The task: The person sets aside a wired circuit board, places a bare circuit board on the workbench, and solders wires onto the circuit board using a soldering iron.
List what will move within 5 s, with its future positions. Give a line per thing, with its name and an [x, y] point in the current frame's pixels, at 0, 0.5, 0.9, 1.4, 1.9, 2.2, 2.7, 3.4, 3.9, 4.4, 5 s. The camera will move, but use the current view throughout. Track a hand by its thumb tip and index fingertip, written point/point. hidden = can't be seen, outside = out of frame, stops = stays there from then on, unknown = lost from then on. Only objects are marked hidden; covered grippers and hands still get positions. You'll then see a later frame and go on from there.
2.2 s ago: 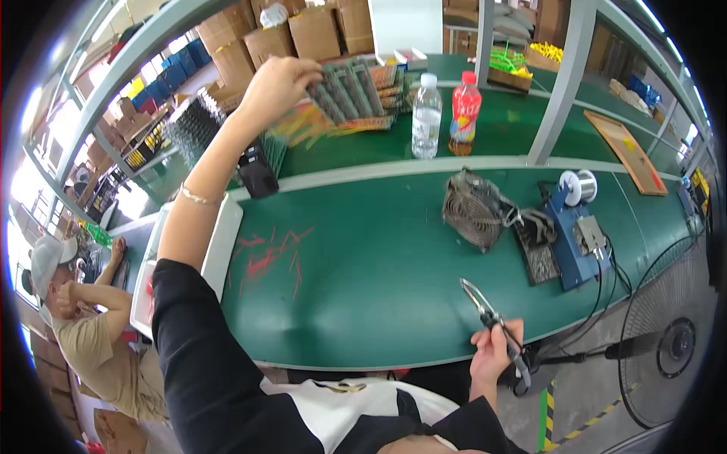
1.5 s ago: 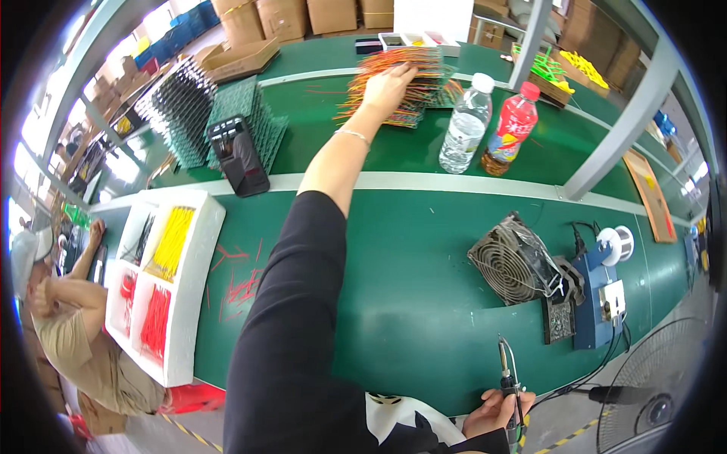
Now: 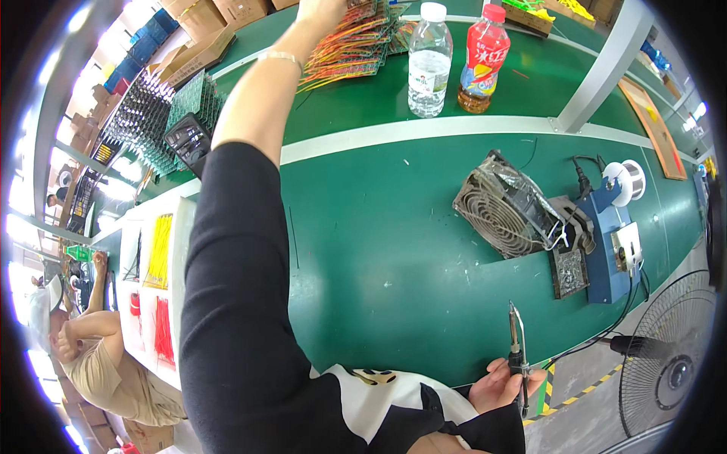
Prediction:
soldering iron: [517, 361] [519, 355] [532, 345] [531, 344] [530, 344] [531, 342] [535, 339] stops
circuit board with red, yellow and black wires: [361, 16] [373, 136] [386, 334] [384, 349] [384, 349] [384, 349] [384, 357] [385, 358] [388, 340] [392, 329] [389, 332]
left hand: [334, 4]/[329, 5] [274, 159]/[280, 148] [362, 387]/[364, 388] [361, 393]/[366, 394] [328, 367]/[332, 362] [326, 369]/[327, 372] [320, 371]/[331, 371] [313, 367]/[322, 366] [324, 351]/[322, 342] [333, 356]/[329, 343] [325, 350]/[324, 341]
right hand: [521, 375]/[523, 370] [525, 373]/[529, 364] [541, 357]/[532, 361] [540, 357]/[529, 364] [540, 358]/[527, 361] [541, 356]/[528, 358] stops

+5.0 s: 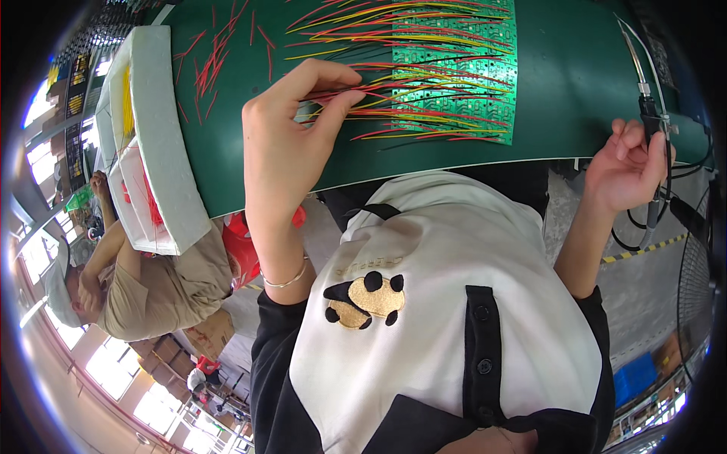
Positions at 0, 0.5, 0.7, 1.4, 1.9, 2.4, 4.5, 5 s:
left hand: [355, 93]/[351, 76] [346, 90]/[349, 74] [343, 92]/[347, 74] [374, 96]/[365, 77] [388, 108]/[391, 98] [386, 123]/[387, 114] [434, 133]/[422, 88] [433, 132]/[424, 92]

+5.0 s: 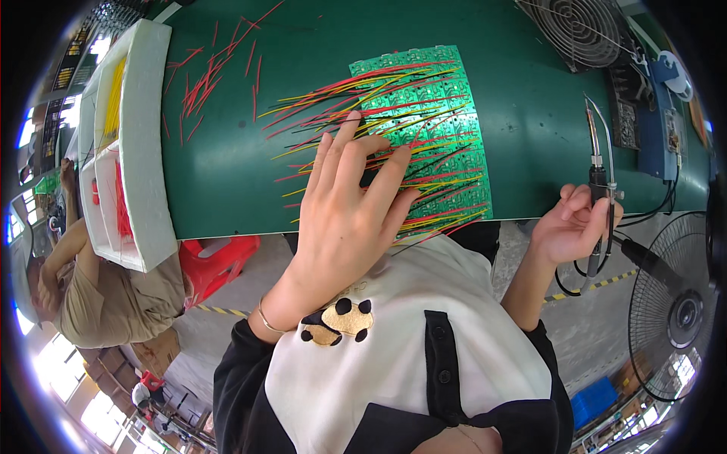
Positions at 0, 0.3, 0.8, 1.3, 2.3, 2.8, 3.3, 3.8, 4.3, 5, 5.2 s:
soldering iron: [599, 183] [598, 182] [597, 182] [594, 182] [592, 178] [588, 181] [581, 192] [592, 188] [589, 189] [585, 164] [592, 155]
circuit board with red, yellow and black wires: [425, 134] [423, 137] [423, 153] [424, 144] hidden hidden hidden hidden hidden hidden hidden
bare green circuit board: hidden hidden hidden hidden hidden hidden hidden hidden hidden [404, 73] [414, 88]
left hand: [405, 189]/[403, 154] [403, 193]/[404, 157] [365, 160]/[364, 128] [427, 233]/[437, 177] unknown
right hand: [606, 202]/[600, 201] [606, 203]/[599, 200] [605, 202]/[599, 201] [603, 198]/[598, 197] [602, 195]/[597, 196] [594, 194]/[595, 194] [590, 208]/[587, 207] [598, 202]/[588, 204] [595, 200]/[589, 200] [589, 165]/[585, 168] [593, 156]/[588, 160]

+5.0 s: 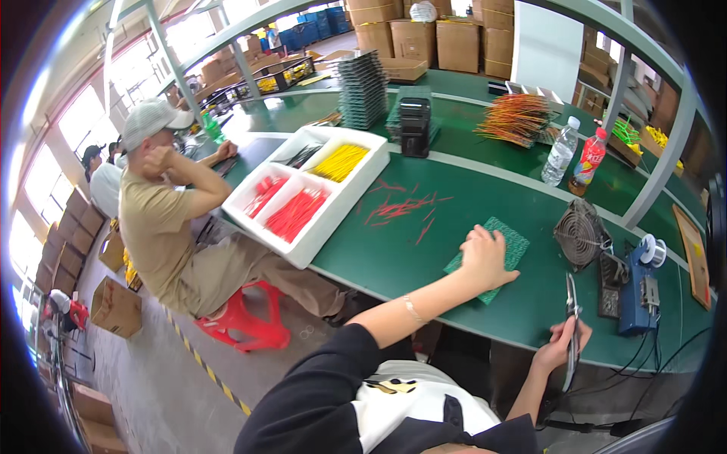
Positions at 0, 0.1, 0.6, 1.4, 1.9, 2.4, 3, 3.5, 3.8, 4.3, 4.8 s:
soldering iron: [573, 320] [577, 313] [573, 312] [571, 320] [561, 316] [571, 313] [557, 283] [539, 261] [531, 264] stops
bare green circuit board: [491, 259] [493, 267] [494, 272] [494, 272] [505, 269] stops
left hand: [514, 276]/[494, 231] [519, 286]/[499, 236] outside [412, 267]/[415, 254] [490, 311]/[501, 273] [485, 301]/[492, 259] [413, 232]/[412, 229] [483, 242]/[488, 239] stops
right hand: [575, 320]/[573, 324] [577, 313]/[575, 318] [573, 310]/[574, 315] [568, 322]/[571, 325] [556, 319]/[564, 318] [567, 316]/[572, 314] [558, 288]/[561, 287] [540, 263]/[543, 267] [534, 268]/[539, 273] stops

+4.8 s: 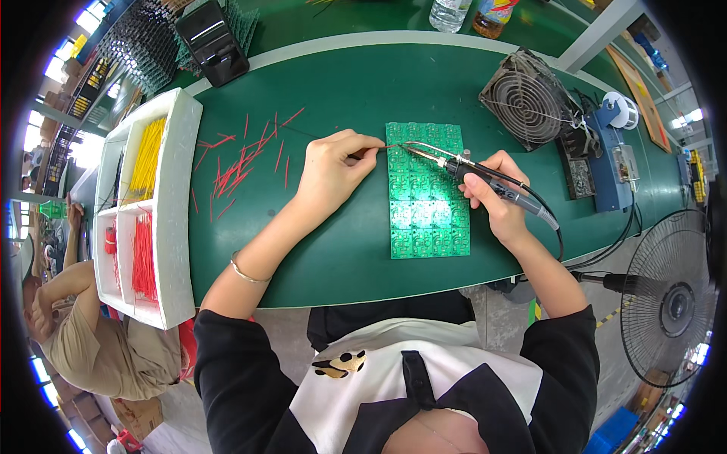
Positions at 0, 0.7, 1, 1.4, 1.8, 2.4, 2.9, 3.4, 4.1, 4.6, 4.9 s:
soldering iron: [460, 168] [459, 168] [458, 167] [462, 167] [465, 164] [480, 164] [478, 168] [467, 180] [463, 191] stops
short red wire: [286, 173] [286, 173] [286, 173] [286, 173] [286, 173] [292, 164] [398, 149] [392, 167] stops
left hand: [370, 151]/[380, 144] [369, 152]/[380, 143] [371, 152]/[380, 143] [372, 151]/[381, 142] [359, 150]/[362, 135] [285, 164]/[281, 162] [389, 149]/[390, 145] [377, 168]/[382, 163] [375, 174]/[380, 167] stops
right hand: [467, 176]/[477, 178] [469, 175]/[480, 176] [468, 175]/[478, 177] [470, 175]/[481, 176] [477, 169]/[485, 173] [490, 173]/[496, 176] [491, 174]/[497, 178] [481, 189]/[488, 189] [477, 195]/[486, 198] [476, 197]/[485, 199] unknown

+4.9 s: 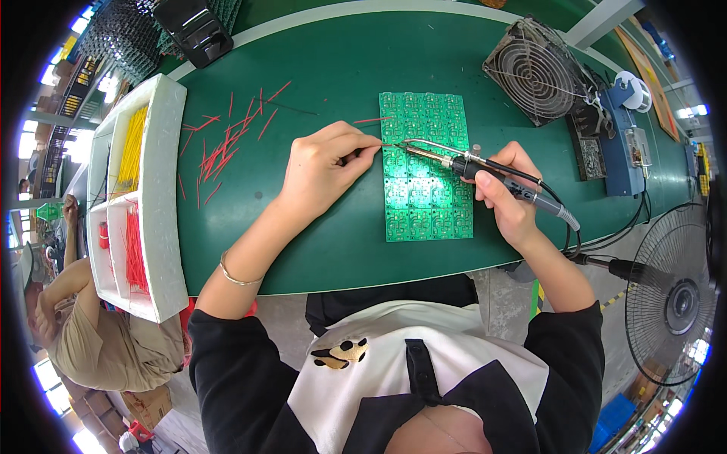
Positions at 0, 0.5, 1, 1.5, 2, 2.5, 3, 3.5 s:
soldering iron: [466, 167] [467, 168] [468, 162] [492, 188] [474, 209] [468, 213] stops
short red wire: [385, 145] [386, 145] [374, 146] stops
short red wire: [267, 125] [267, 125] [267, 125] [274, 116] [375, 183] [386, 175] stops
left hand: [372, 149]/[376, 144] [372, 149]/[376, 143] [367, 149]/[373, 136] [263, 130]/[256, 125] [355, 189]/[364, 174] [362, 181]/[373, 175] stops

